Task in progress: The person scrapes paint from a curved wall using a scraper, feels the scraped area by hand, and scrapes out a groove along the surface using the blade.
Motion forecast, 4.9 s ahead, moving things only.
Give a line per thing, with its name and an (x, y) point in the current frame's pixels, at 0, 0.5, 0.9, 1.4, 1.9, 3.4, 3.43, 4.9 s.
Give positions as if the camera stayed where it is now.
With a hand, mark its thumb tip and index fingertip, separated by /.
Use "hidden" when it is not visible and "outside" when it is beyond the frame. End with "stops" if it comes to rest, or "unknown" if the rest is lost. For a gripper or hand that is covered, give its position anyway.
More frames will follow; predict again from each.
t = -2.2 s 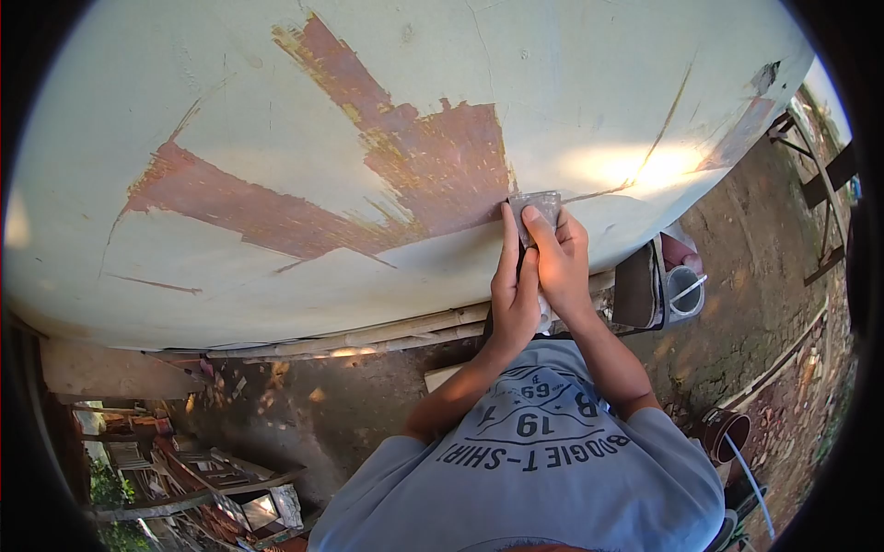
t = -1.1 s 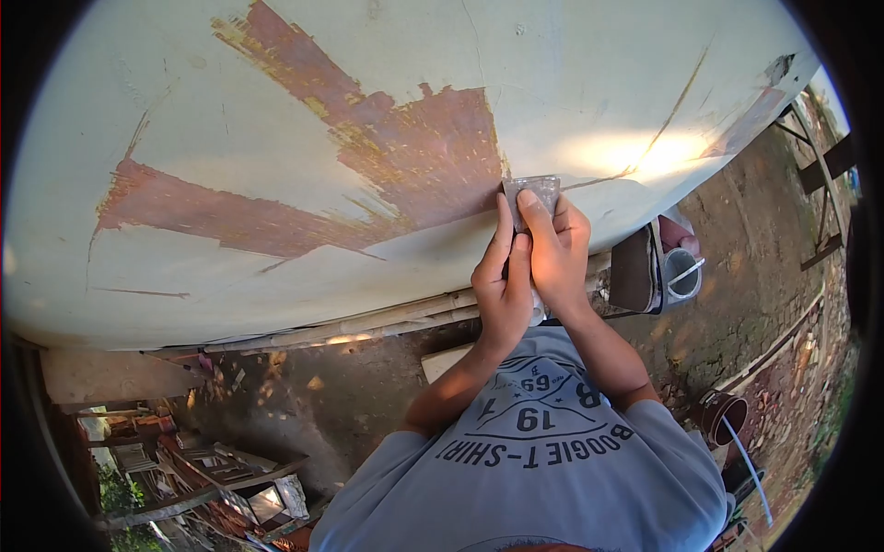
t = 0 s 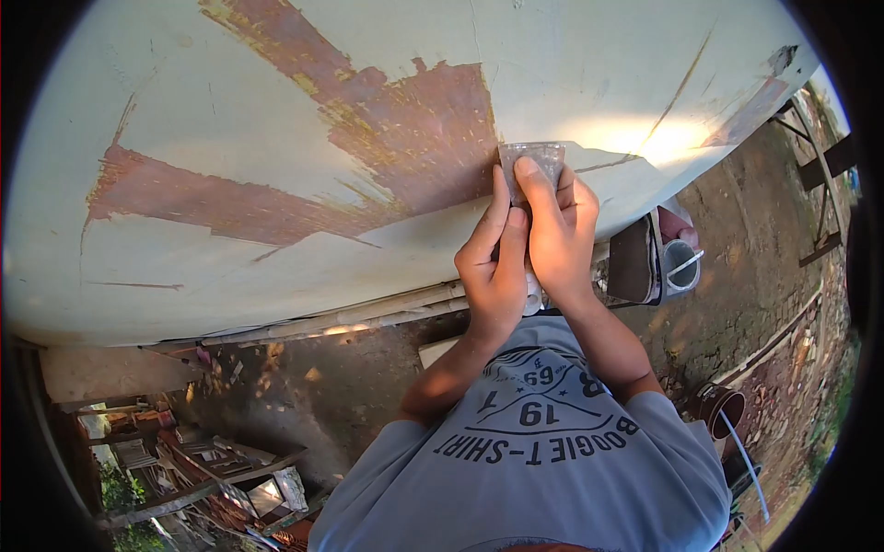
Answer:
metal paint scraper with yellow-white handle: (526, 196) (530, 191) (529, 184) (524, 200) (531, 182) (521, 174) stops
left hand: (511, 221)/(497, 181) (516, 215)/(500, 171) (512, 210)/(496, 167) (519, 214)/(501, 172) (522, 206)/(506, 164) (509, 187)/(497, 137) (508, 184)/(500, 132) (515, 200)/(502, 154)
right hand: (527, 167)/(516, 182) (533, 160)/(525, 179) (534, 150)/(521, 165) (532, 158)/(518, 172) (537, 144)/(525, 169) (529, 127)/(517, 158) (530, 121)/(517, 153) (539, 127)/(519, 154)

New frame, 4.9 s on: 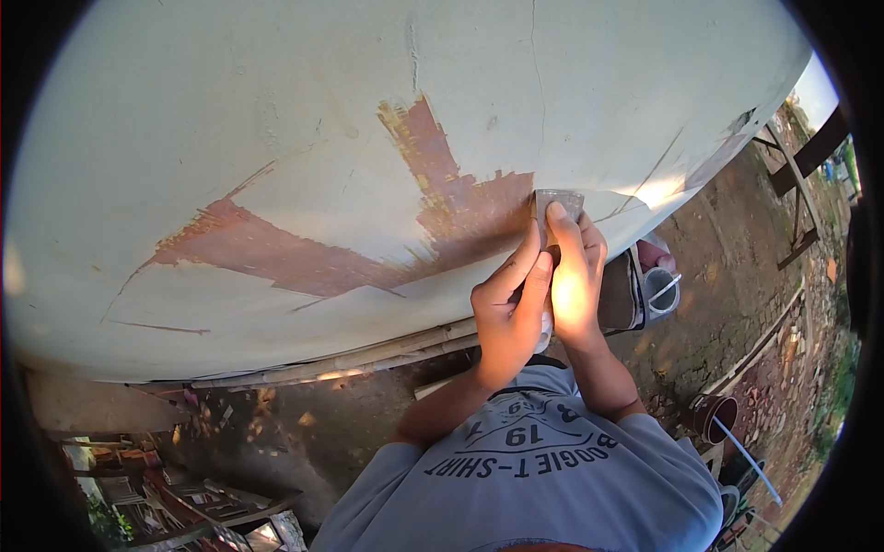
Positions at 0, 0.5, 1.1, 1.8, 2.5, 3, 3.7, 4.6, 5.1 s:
metal paint scraper with yellow-white handle: (550, 239) (546, 247) (545, 242) (551, 242) (551, 239) (552, 240) (553, 237) (576, 335) (559, 291)
left hand: (541, 260)/(529, 225) (540, 263)/(528, 227) (539, 263)/(526, 226) (546, 258)/(536, 219) (544, 255)/(537, 214) (544, 256)/(538, 216) (549, 252)/(543, 212) (578, 330)/(581, 299) (545, 292)/(538, 262)
right hand: (560, 209)/(544, 227) (560, 208)/(544, 225) (556, 211)/(539, 222) (560, 202)/(544, 219) (561, 198)/(545, 219) (559, 203)/(546, 227) (563, 196)/(549, 222) (583, 325)/(577, 336) (563, 268)/(554, 275)

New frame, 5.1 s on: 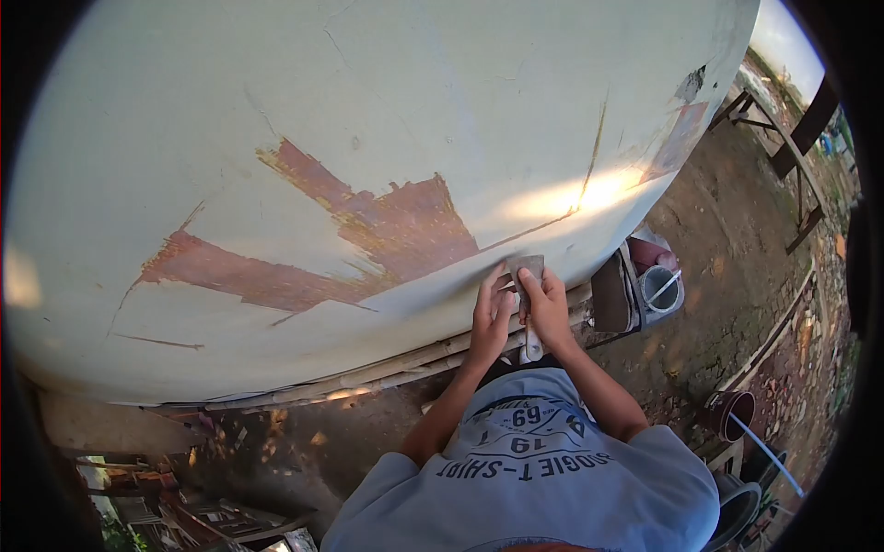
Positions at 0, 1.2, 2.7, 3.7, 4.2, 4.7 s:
metal paint scraper with yellow-white handle: (525, 297) (503, 274) (495, 267) (494, 269) (492, 262) (490, 262)
left hand: (511, 299)/(503, 269) (500, 291)/(485, 265) (492, 289)/(478, 261) (488, 283)/(473, 253) (487, 277)/(471, 245) (485, 277)/(469, 245)
right hand: (525, 273)/(518, 281) (501, 258)/(494, 266) (497, 252)/(492, 266) (494, 246)/(489, 259) (492, 233)/(488, 249) (490, 233)/(484, 246)

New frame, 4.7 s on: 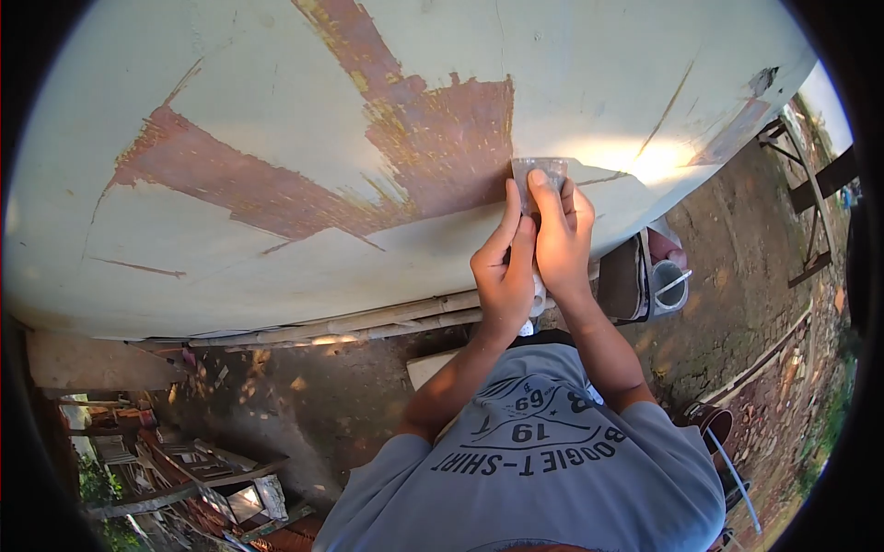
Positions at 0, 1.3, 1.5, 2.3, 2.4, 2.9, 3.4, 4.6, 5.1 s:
metal paint scraper with yellow-white handle: (533, 208) (535, 205) (538, 192) (542, 195) (541, 196) (537, 196) (545, 176) (535, 193) (542, 164)
left hand: (524, 225)/(509, 185) (525, 218)/(510, 176) (526, 212)/(512, 168) (537, 215)/(518, 175) (536, 212)/(519, 172) (533, 219)/(517, 179) (536, 205)/(518, 160) (528, 208)/(513, 166) (537, 191)/(529, 144)
right hand: (540, 174)/(530, 188) (544, 166)/(533, 186) (546, 158)/(536, 179) (549, 161)/(535, 175) (549, 163)/(535, 179) (546, 160)/(535, 183) (553, 149)/(545, 177) (548, 152)/(532, 173) (557, 130)/(538, 157)

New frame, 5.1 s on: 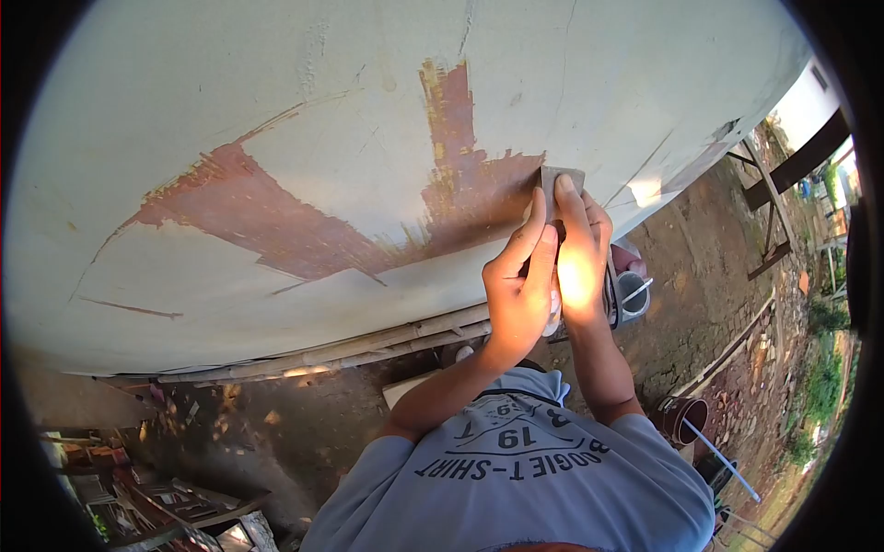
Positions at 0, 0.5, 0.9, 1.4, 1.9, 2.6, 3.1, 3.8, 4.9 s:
metal paint scraper with yellow-white handle: (554, 215) (550, 231) (555, 222) (556, 219) (552, 224) (562, 209) (558, 216) (564, 215) (566, 320)
left hand: (550, 238)/(541, 198) (544, 246)/(531, 208) (553, 241)/(541, 199) (548, 233)/(538, 190) (549, 235)/(539, 194) (555, 223)/(546, 179) (549, 231)/(537, 189) (558, 232)/(550, 190) (516, 261)/(506, 228)
right hand: (568, 189)/(551, 210) (561, 196)/(546, 219) (568, 194)/(553, 221) (572, 174)/(552, 204) (568, 179)/(549, 207) (577, 162)/(557, 195) (570, 171)/(552, 203) (577, 174)/(558, 203) (562, 287)/(558, 303)

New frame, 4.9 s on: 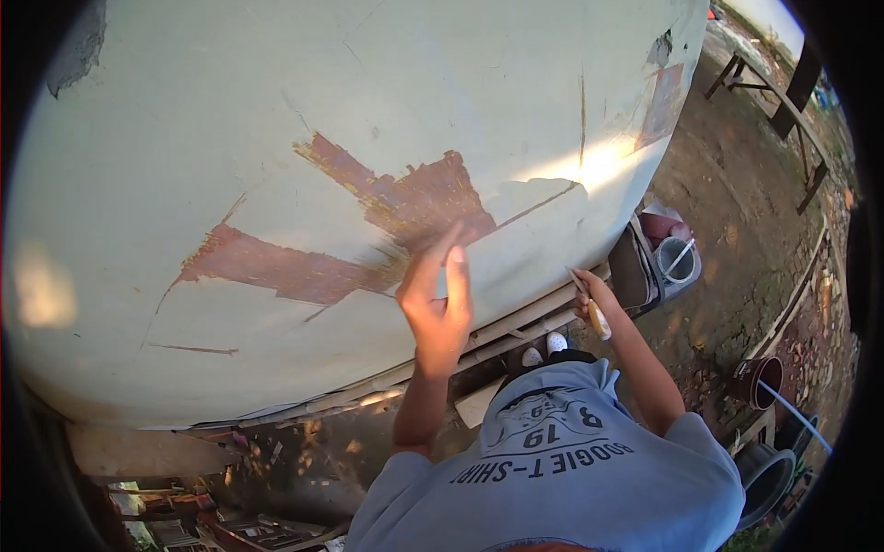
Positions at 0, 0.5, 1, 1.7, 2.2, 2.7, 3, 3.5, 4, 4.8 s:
metal paint scraper with yellow-white handle: (588, 301) (618, 333) (605, 294) (490, 278) (488, 272) (490, 272) (487, 271) (496, 271) (509, 263) (518, 261)
left hand: (462, 253)/(452, 227) (569, 341)/(569, 317) (546, 273)/(547, 241) (495, 278)/(489, 245) (487, 274)/(490, 246) (487, 274)/(491, 247) (487, 274)/(490, 246) (493, 271)/(497, 245) (501, 264)/(507, 241) (512, 259)/(518, 235)
right hand: (578, 269)/(577, 285) (622, 308)/(618, 317) (610, 261)/(602, 273) (504, 246)/(484, 253) (501, 244)/(479, 248) (506, 243)/(483, 247) (503, 242)/(479, 246) (510, 238)/(489, 242) (521, 232)/(498, 237) (533, 226)/(505, 229)

